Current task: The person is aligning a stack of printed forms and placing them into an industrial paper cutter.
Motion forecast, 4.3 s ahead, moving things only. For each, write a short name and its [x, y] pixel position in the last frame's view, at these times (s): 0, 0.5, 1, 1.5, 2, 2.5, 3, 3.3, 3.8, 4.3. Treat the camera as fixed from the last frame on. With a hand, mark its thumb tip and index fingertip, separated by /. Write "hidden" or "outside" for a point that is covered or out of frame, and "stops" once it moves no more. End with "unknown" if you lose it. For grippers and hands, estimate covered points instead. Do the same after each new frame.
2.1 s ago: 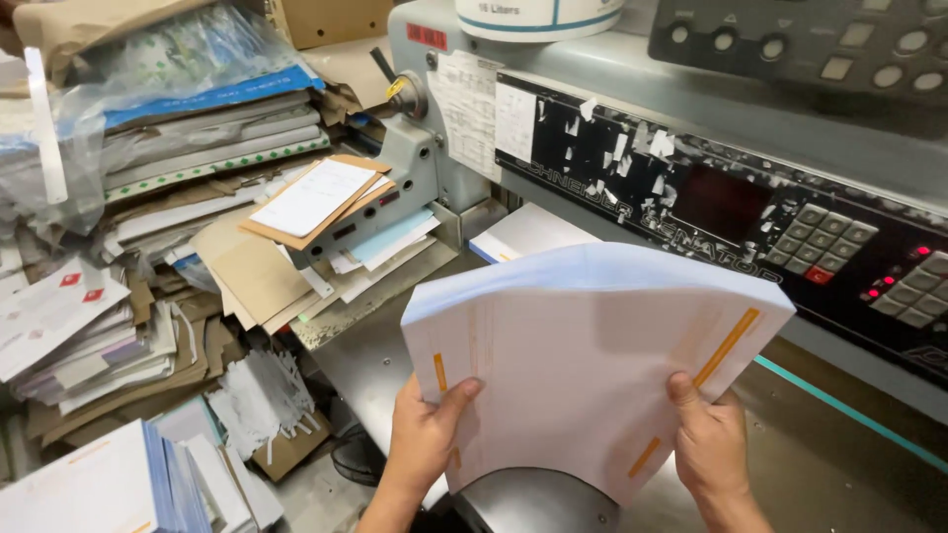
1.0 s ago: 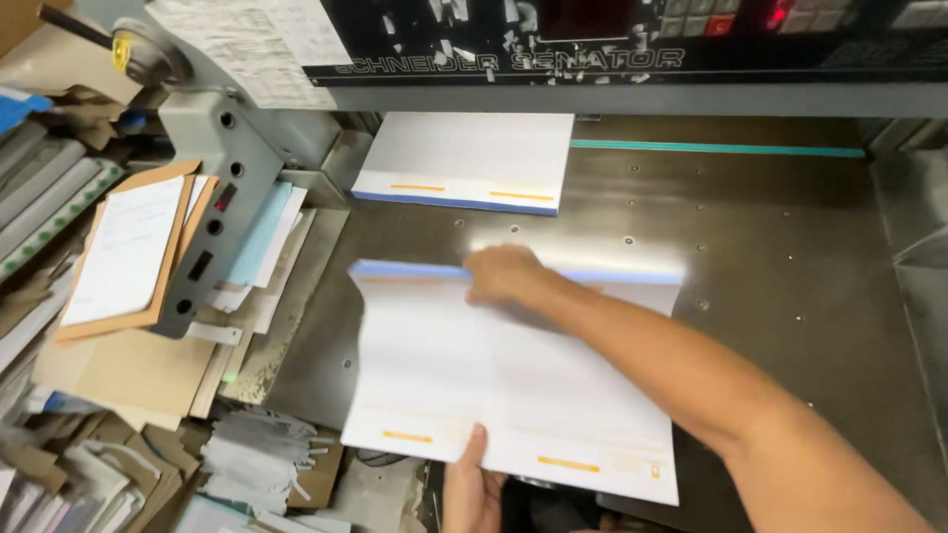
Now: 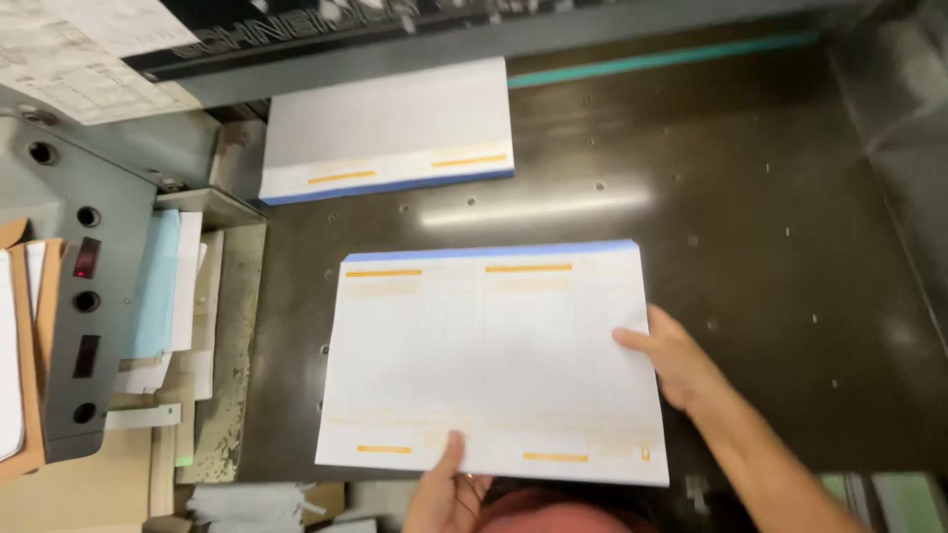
stack of white forms with orange bars and blue edges: [492, 363] [497, 364] [508, 384] [536, 316] [529, 354] [525, 357] [523, 347] [537, 340] [676, 363] [500, 266]
left hand: [440, 435]/[448, 421] [355, 340]/[343, 326] [386, 338]/[395, 337] [349, 362]/[346, 329] [359, 381]/[334, 343] [361, 382]/[347, 355] [378, 386]/[371, 369] [382, 367]/[379, 352] [558, 277]/[546, 254] [454, 334]/[438, 283]
right hand: [622, 325]/[612, 316] [614, 329]/[610, 304] [626, 319]/[621, 321] [751, 340]/[764, 299] [771, 366]/[771, 316] [752, 359]/[763, 317] [707, 366]/[710, 341] [717, 368]/[727, 339] [854, 414]/[859, 404] unknown

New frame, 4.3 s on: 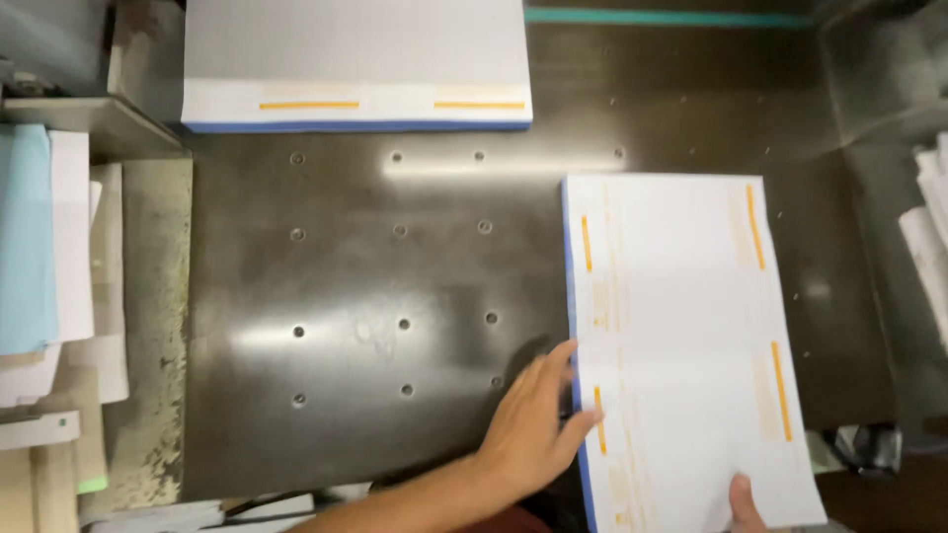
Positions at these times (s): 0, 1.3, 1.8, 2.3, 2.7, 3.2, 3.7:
stack of white forms with orange bars and blue edges: [681, 348] [721, 470] [621, 498] [599, 315] [581, 239] [570, 224] [523, 178]
left hand: [602, 416]/[577, 345] outside/[587, 527] outside/[471, 503] [359, 317]/[448, 297] [382, 221]/[464, 208] [396, 212]/[464, 195] [398, 209]/[462, 197]

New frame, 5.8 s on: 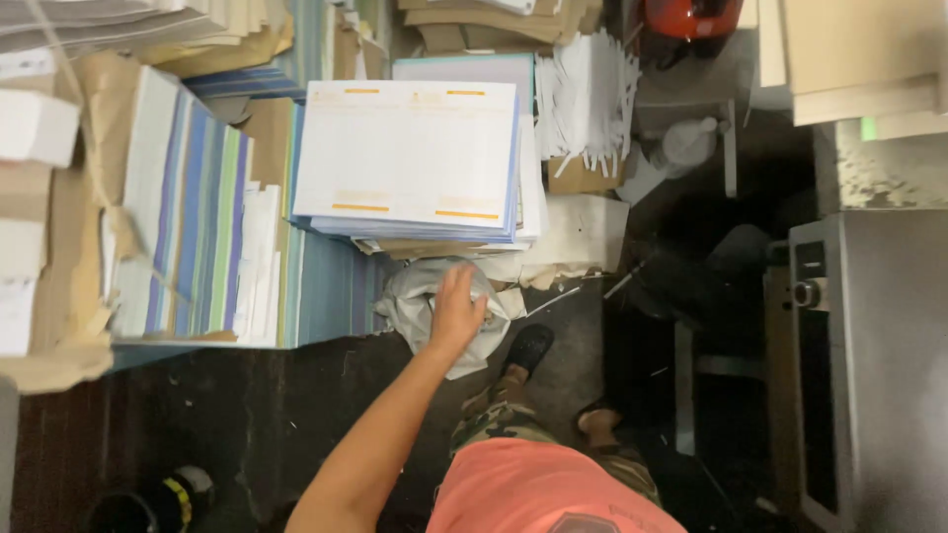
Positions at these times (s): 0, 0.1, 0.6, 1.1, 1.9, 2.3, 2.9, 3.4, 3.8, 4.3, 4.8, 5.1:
stack of white forms with orange bars and blue edges: [407, 154] [407, 154] [395, 169] [405, 164] [408, 160] [410, 163] [414, 161] [450, 178] [541, 264] [864, 425] [904, 422] [836, 402]
left hand: [484, 297]/[473, 269] [484, 272]/[474, 235] [472, 244]/[472, 214] [474, 233]/[475, 218] [483, 231]/[480, 213] [482, 232]/[481, 212] [479, 238]/[475, 199] [406, 277]/[433, 258] [371, 321]/[413, 309] [549, 366]/[545, 306] [673, 419]/[661, 382] [664, 385]/[663, 371]
right hand: [824, 462]/[848, 451] [772, 450]/[794, 437] [561, 350]/[567, 327] [522, 267]/[537, 242] [505, 270]/[533, 235] [504, 233]/[502, 214] [462, 227]/[488, 213] [508, 226]/[523, 220] [618, 317]/[621, 301] outside outside outside

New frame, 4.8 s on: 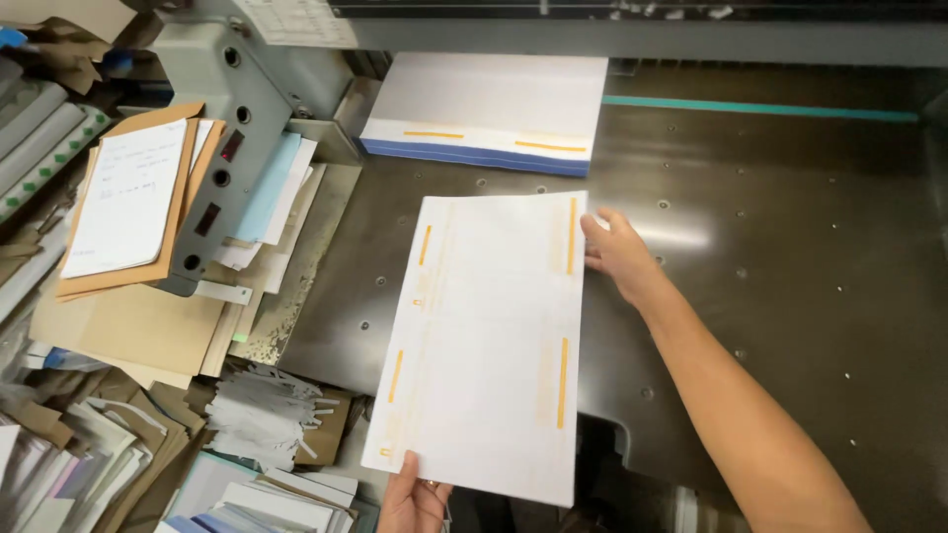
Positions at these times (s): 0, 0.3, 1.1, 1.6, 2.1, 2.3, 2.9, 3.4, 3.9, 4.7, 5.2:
stack of white forms with orange bars and blue edges: [486, 341] [515, 347] [551, 392] [668, 441] [644, 398] [681, 368] [626, 357] [617, 345] [671, 303] [672, 332] [636, 332]
left hand: [406, 451]/[407, 433] [399, 435]/[414, 424] [493, 501]/[522, 499] [463, 463]/[482, 455] [501, 416]/[494, 415] [518, 407]/[524, 389] [491, 350]/[500, 337] [497, 280]/[505, 287] [478, 306]/[454, 250] [481, 299]/[444, 241] [444, 320]/[433, 280]
right hand: [589, 228]/[592, 224] [652, 465]/[635, 459] [684, 460]/[697, 442] [832, 412]/[830, 378] [759, 336]/[770, 313] [812, 307]/[807, 304] [774, 338]/[779, 317] [761, 311]/[754, 303] [895, 375]/[933, 329] [944, 408]/outside [914, 403]/[929, 355]

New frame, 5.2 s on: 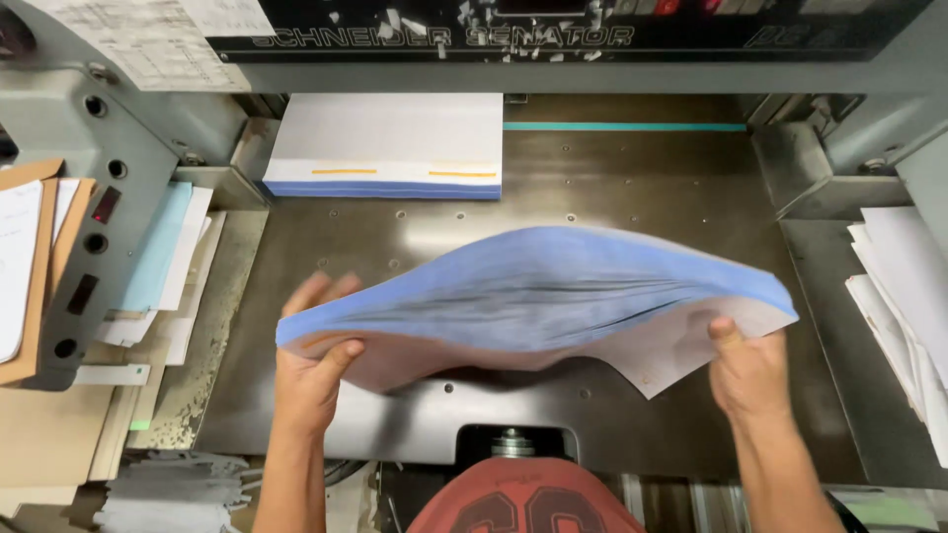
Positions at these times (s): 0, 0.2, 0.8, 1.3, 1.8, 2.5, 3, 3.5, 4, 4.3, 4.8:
stack of white forms with orange bars and blue edges: [533, 311] [538, 299] [544, 337] [547, 342] [520, 321] [458, 290] [516, 317] [538, 347] [549, 368] [550, 354] [566, 337]
left hand: [361, 339]/[342, 303] [348, 337]/[335, 308] [377, 364]/[360, 328] [374, 372]/[366, 347] [367, 338]/[365, 327] [460, 393]/[466, 387] [538, 426]/[487, 411] [489, 406]/[462, 402] [454, 374]/[452, 373] [445, 372]/[451, 358] [486, 433]/[449, 402]
right hand: [729, 318]/[733, 282] [740, 310]/[742, 283] [727, 342]/[735, 308] [741, 351]/[746, 326] [665, 323]/[661, 312] [563, 307]/[549, 307] [610, 252]/[586, 282] [559, 297]/[548, 298] [525, 289]/[525, 272] [576, 270]/[554, 266] [628, 254]/[606, 229]

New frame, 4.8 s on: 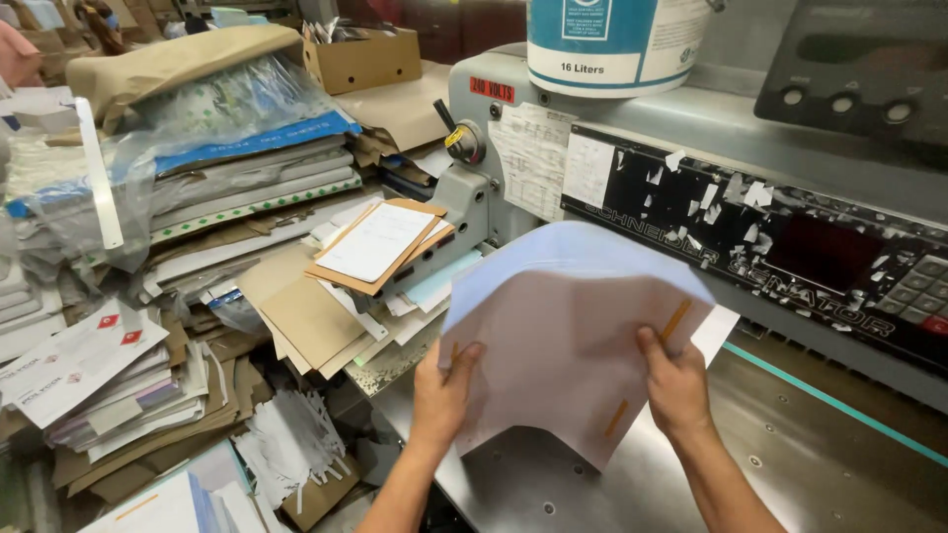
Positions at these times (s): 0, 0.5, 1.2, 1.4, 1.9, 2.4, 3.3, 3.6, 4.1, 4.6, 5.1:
stack of white forms with orange bars and blue edges: [563, 348] [540, 345] [520, 327] [518, 335] [524, 344] [525, 354] [537, 363] [466, 346] [493, 404] [486, 372] [505, 414]
left hand: [476, 345]/[470, 324] [447, 316]/[451, 302] [429, 306]/[435, 295] [434, 313]/[437, 292] [437, 320]/[442, 307] [438, 330]/[442, 313] [435, 379]/[436, 366] [430, 424]/[428, 416] [452, 426]/[455, 431] [444, 396]/[446, 399] [357, 376]/[378, 388]
right hand: [640, 331]/[639, 317] [644, 325]/[637, 315] [620, 338]/[612, 338] [618, 346]/[621, 333] [622, 357]/[620, 348] [621, 360]/[623, 345] [601, 392]/[617, 376] [512, 309]/[525, 306] [549, 313]/[565, 295] [640, 446]/[579, 439] [606, 437]/[616, 425]

